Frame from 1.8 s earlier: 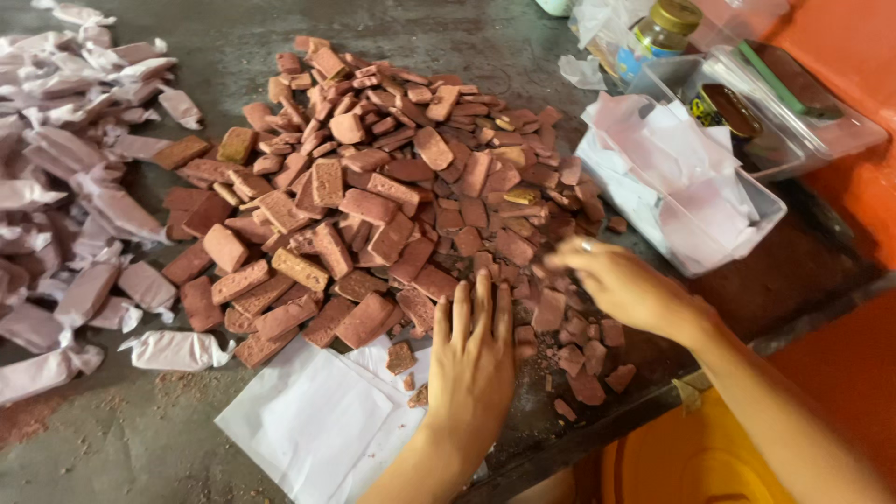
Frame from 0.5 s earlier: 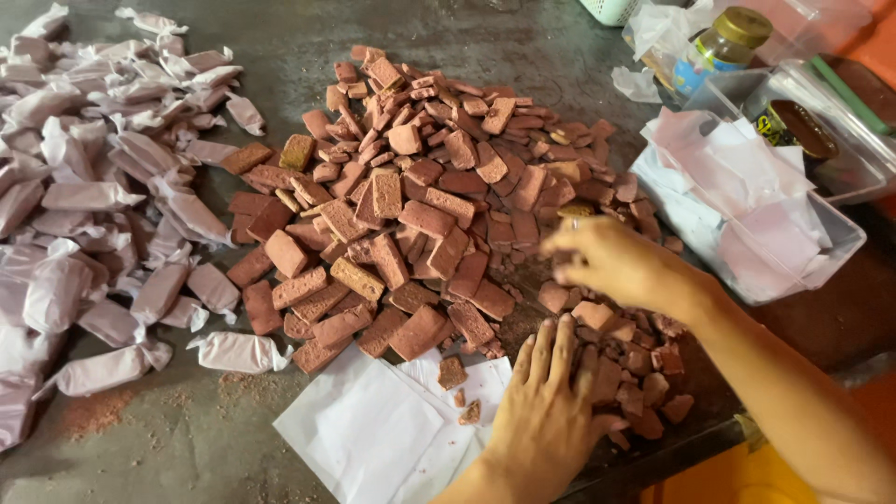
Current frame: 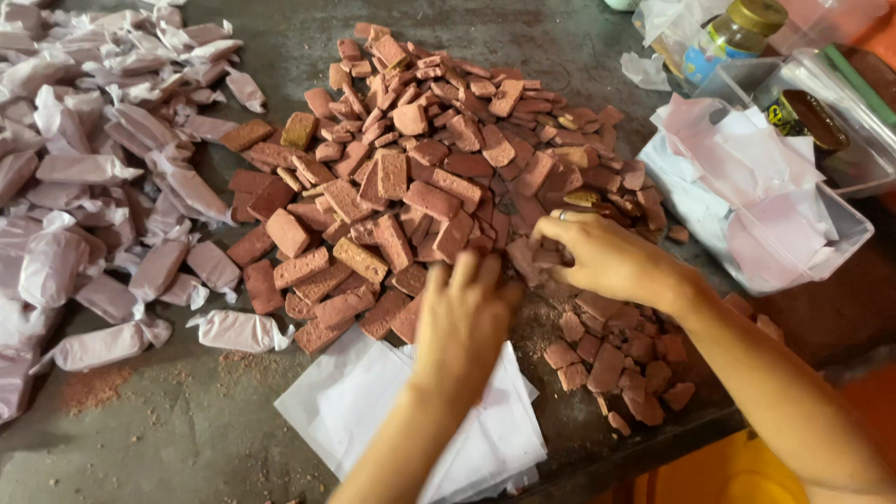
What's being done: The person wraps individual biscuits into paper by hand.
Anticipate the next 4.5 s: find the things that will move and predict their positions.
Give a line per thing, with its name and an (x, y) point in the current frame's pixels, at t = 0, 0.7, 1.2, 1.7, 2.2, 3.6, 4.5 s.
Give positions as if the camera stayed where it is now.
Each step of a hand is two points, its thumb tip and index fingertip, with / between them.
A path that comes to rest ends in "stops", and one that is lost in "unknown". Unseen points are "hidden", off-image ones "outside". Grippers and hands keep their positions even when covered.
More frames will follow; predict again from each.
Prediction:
bunch of broken biscuit pieces: (619, 361) (619, 361) (619, 361) (617, 386) (631, 338) (633, 355) (631, 357)
left hand: (505, 307)/(513, 296) (485, 278)/(491, 280) (490, 274)/(486, 265) (502, 279)/(491, 269) (485, 268)/(487, 270) (609, 426)/(604, 283) (645, 327)/(591, 248)
right hand: (549, 267)/(528, 233) (548, 177)/(550, 147) (462, 413)/(441, 360) (563, 351)/(553, 318) (505, 348)/(493, 338) (683, 305)/(654, 277) (604, 248)/(598, 216)

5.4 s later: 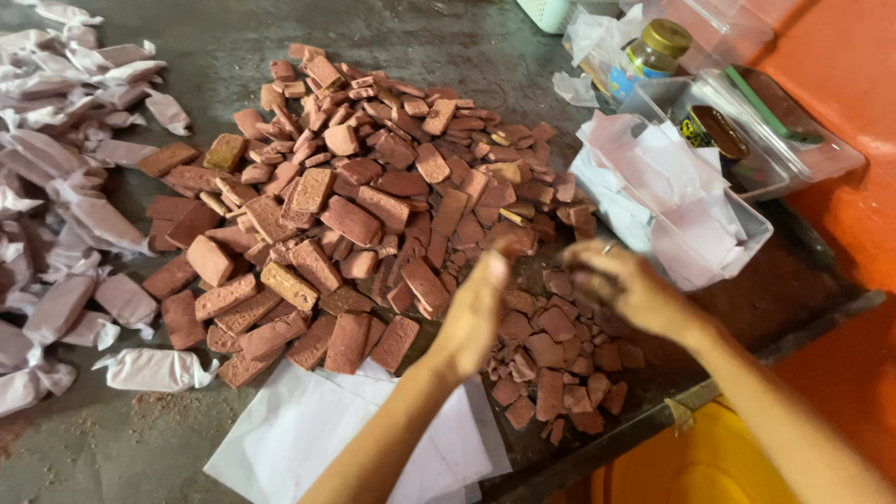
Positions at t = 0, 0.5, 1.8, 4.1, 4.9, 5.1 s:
bunch of broken biscuit pieces: (557, 357) (568, 371) (573, 211) hidden hidden hidden
bunch of broken biscuit pieces: hidden hidden hidden (496, 418) (504, 359) (514, 340)
thin white wrapping sheet: hidden hidden (493, 345) (493, 345) (377, 378) (360, 463)
left hand: (498, 259)/(520, 245) (573, 327)/(553, 279) (553, 129)/(573, 147) unknown
right hand: (577, 277)/(558, 264) (555, 433)/(565, 311) (601, 164)/(581, 182) outside (504, 486)/(479, 360) (520, 402)/(491, 303)

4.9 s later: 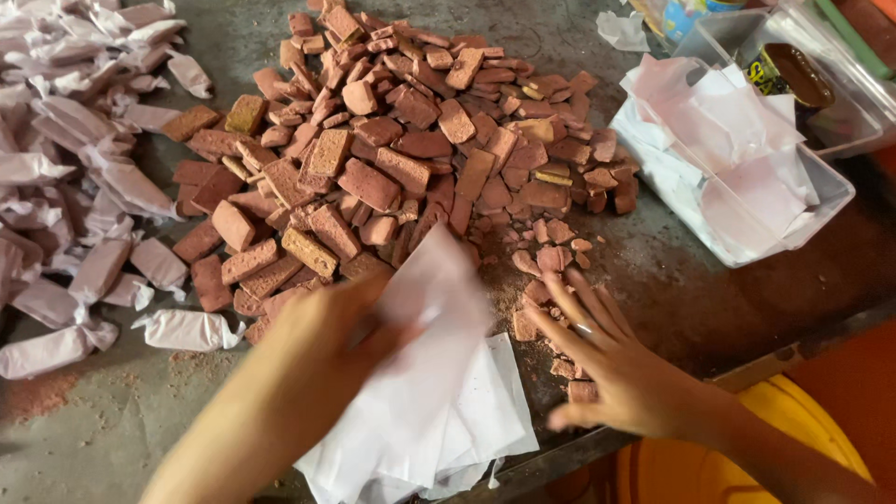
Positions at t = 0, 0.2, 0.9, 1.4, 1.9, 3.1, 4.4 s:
bunch of broken biscuit pieces: (553, 308) (565, 288) (562, 285) (547, 290) (548, 308) (542, 304) (558, 292)
thin white wrapping sheet: (427, 315) (408, 389) hidden hidden hidden hidden hidden
left hand: (414, 332)/(402, 329) (403, 345)/(382, 277) (534, 376)/(550, 233) (532, 350)/(524, 236) (489, 296)/(489, 252) (453, 267)/(471, 231) (519, 200)/(518, 196)
right hand: (546, 420)/(530, 301) (570, 340)/(546, 245) (569, 389)/(587, 251) (561, 320)/(546, 236) (515, 276)/(509, 226) (545, 365)/(512, 313) (590, 219)/(583, 211)

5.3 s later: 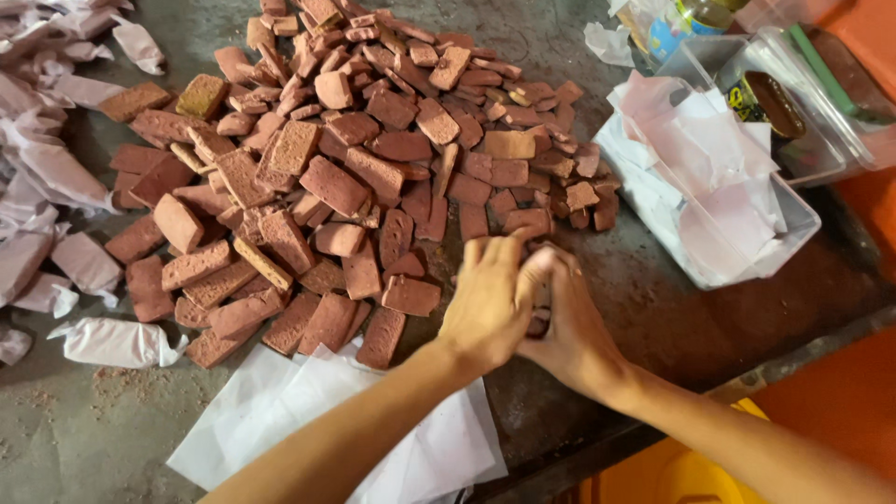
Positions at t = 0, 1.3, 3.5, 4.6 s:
bunch of broken biscuit pieces: (538, 301) (548, 231) hidden hidden
left hand: (549, 260)/(532, 228) (498, 176)/(512, 171) (144, 465)/(159, 426) (537, 271)/(527, 235)
right hand: (495, 341)/(527, 266) (523, 180)/(526, 196) (448, 497)/(428, 468) (573, 204)/(571, 169)

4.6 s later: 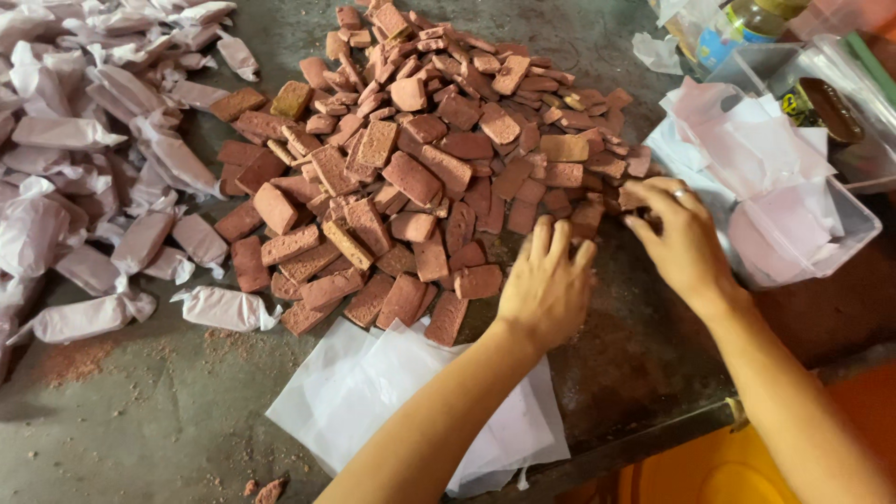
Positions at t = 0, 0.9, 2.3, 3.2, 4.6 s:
small handful of biscuit fragments: (567, 235) (490, 249) (468, 261) (488, 256) (501, 268)
left hand: (597, 281)/(587, 245) (463, 222)/(483, 210) (434, 235)/(463, 209) (459, 235)/(482, 212) (465, 251)/(483, 226)
right hand: (633, 217)/(633, 183) (631, 211)/(626, 199) (553, 172)/(543, 165) (572, 221)/(562, 197) (605, 311)/(589, 279)

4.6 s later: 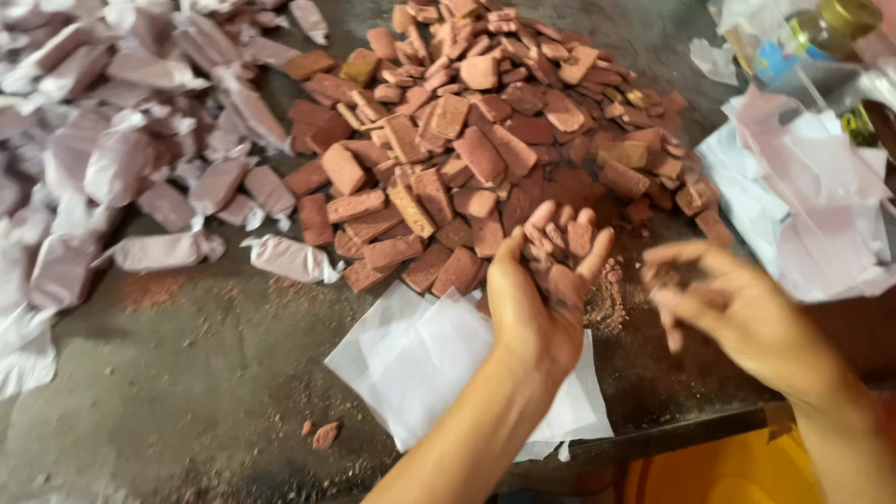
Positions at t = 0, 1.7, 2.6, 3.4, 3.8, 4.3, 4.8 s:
thin white wrapping sheet: hidden (418, 367) (460, 339) (455, 244) (476, 248) (482, 249) (516, 251)
rectangular reddish-brown biscuit: hidden hidden (508, 227) (481, 262) (482, 262) (484, 256) (505, 258)
left hand: (524, 231)/(544, 210) outside (427, 333)/(422, 294) (474, 269)/(458, 221) (470, 261)/(451, 210) (471, 264)/(457, 215) (491, 284)/(489, 231)
right hand: (660, 304)/(645, 272) (493, 485)/(473, 478) (516, 233)/(532, 223) (499, 264)/(514, 242) (505, 262)/(510, 257) (508, 258)/(492, 252) (531, 260)/(507, 247)

